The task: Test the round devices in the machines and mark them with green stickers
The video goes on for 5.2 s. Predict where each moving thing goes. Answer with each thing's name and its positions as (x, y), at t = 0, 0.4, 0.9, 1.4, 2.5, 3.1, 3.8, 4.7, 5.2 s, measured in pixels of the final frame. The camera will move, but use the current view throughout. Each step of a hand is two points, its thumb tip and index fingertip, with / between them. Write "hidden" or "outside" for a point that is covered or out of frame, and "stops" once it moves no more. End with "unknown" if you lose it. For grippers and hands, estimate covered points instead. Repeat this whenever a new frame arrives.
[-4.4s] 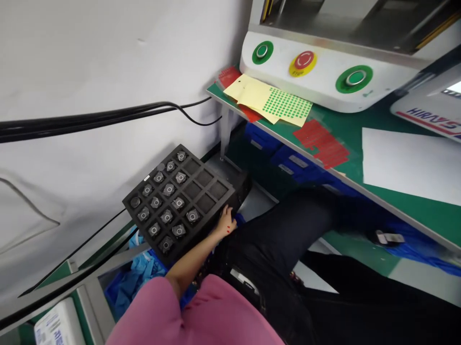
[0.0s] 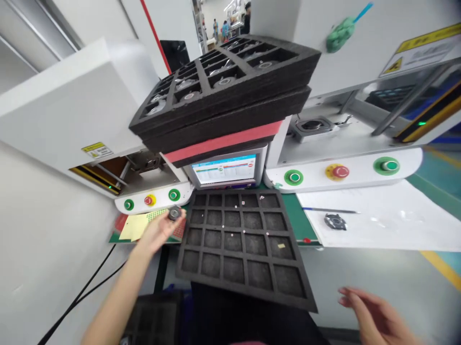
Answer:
round black device: (174, 213) (240, 295) (264, 336) (270, 340) (262, 324) (235, 282) (256, 278) (254, 285) (255, 282)
small red tape piece: hidden hidden hidden hidden hidden outside (261, 343) outside outside
left hand: (170, 208)/(178, 206) (243, 299)/(243, 287) (262, 342)/(267, 327) outside/(273, 331) (262, 329)/(265, 314) (237, 288)/(234, 275) (256, 285)/(254, 272) (256, 292)/(253, 279) (255, 289)/(252, 276)

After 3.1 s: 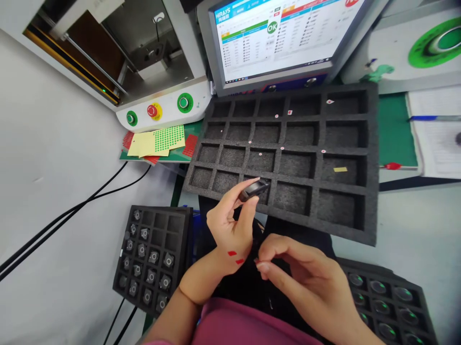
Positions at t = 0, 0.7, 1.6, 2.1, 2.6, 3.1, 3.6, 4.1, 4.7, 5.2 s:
round black device: (254, 190) (294, 187) (291, 192) (295, 189) (263, 179) (244, 178) (237, 176) (262, 195) (264, 208) (285, 224)
clear plastic film: hidden hidden hidden hidden hidden outside outside outside outside (324, 252)
small red tape piece: (257, 262) (279, 257) (278, 262) (290, 263) (332, 265) (395, 159) hidden hidden hidden hidden
left hand: (254, 197)/(254, 181) (289, 196)/(292, 180) (288, 203)/(296, 182) (287, 199)/(296, 177) (261, 187)/(256, 171) (244, 182)/(238, 171) (240, 179)/(231, 170) (272, 190)/(257, 186) (277, 205)/(263, 201) (307, 229)/(289, 224)
right hand: (255, 257)/(261, 267) (271, 253)/(287, 254) (281, 257)/(281, 265) (298, 269)/(292, 276) (343, 265)/(338, 271) (401, 155)/(399, 164) outside outside outside (337, 232)/(356, 221)

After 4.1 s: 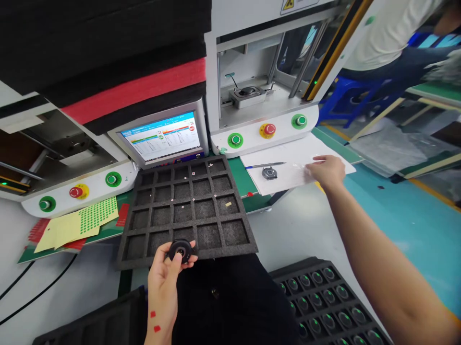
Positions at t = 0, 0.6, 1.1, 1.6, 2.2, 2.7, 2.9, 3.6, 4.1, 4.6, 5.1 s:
black foam grid tray: (184, 207) (184, 207) (184, 207) (184, 207) (184, 207) (184, 207) (190, 213) (192, 217) (191, 222) stops
round black device: (180, 252) (181, 265) (184, 277) (185, 282) (187, 282) (136, 202) (140, 188) (147, 190) (144, 193) (138, 196) (136, 196)
round black device: (269, 172) (269, 172) (269, 172) (269, 172) (269, 172) (269, 172) (269, 172) (269, 172) (261, 178) (248, 182) (159, 187)
clear plastic film: (308, 173) (291, 180) (198, 286) (186, 294) (192, 298) (132, 203) (138, 187) hidden hidden hidden hidden
left hand: (182, 247)/(179, 244) (187, 258)/(183, 257) (201, 271)/(203, 269) (198, 274)/(211, 284) (209, 285)/(208, 278) (142, 200)/(140, 202) (140, 185)/(138, 185) (148, 193)/(151, 194) (152, 198)/(149, 193) (147, 207)/(148, 194) (144, 206)/(148, 195)
right hand: (313, 153)/(313, 158) (289, 170)/(295, 164) (218, 264)/(222, 251) (196, 272)/(196, 258) (192, 272)/(191, 253) (229, 228)/(245, 210) (234, 233)/(245, 216) (248, 223)/(248, 213) (259, 164)/(265, 169) (247, 174)/(256, 185) (156, 196)/(159, 193)

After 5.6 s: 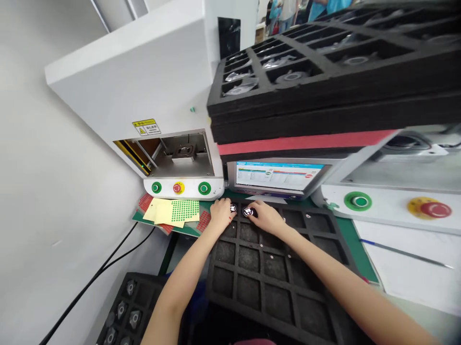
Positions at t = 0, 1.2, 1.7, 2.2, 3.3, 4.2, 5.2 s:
round black device: (403, 142) (403, 142) (393, 135) hidden (331, 257) outside (267, 253)
small red tape piece: hidden hidden hidden hidden (380, 266) outside (409, 293)
left hand: (236, 211)/(230, 205) (236, 204)/(234, 201) (230, 202)/(234, 202) (230, 205)/(234, 205) (386, 300)/(367, 265) outside (303, 264)/(306, 254)
right hand: (246, 214)/(248, 209) (271, 207)/(272, 203) (456, 91)/(450, 96) unknown

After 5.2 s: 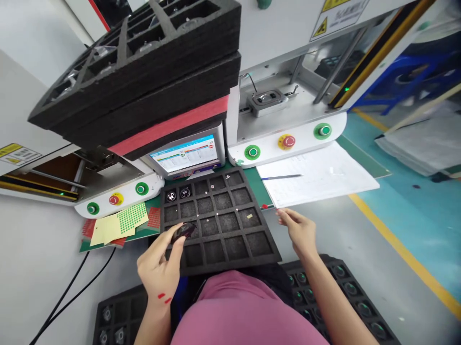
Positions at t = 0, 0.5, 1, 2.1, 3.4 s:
round black device: (183, 232) (188, 228) (179, 227) (198, 239) (204, 240)
clear plastic film: hidden hidden (343, 176) (225, 248) (212, 244)
left hand: (180, 234)/(182, 225) (184, 230)/(183, 222) (175, 225)/(171, 220) (208, 229)/(208, 230) (202, 244)/(212, 244)
right hand: (276, 205)/(275, 212) (269, 198)/(269, 201) (346, 151)/(349, 153) (228, 240)/(231, 245) (209, 243)/(214, 243)

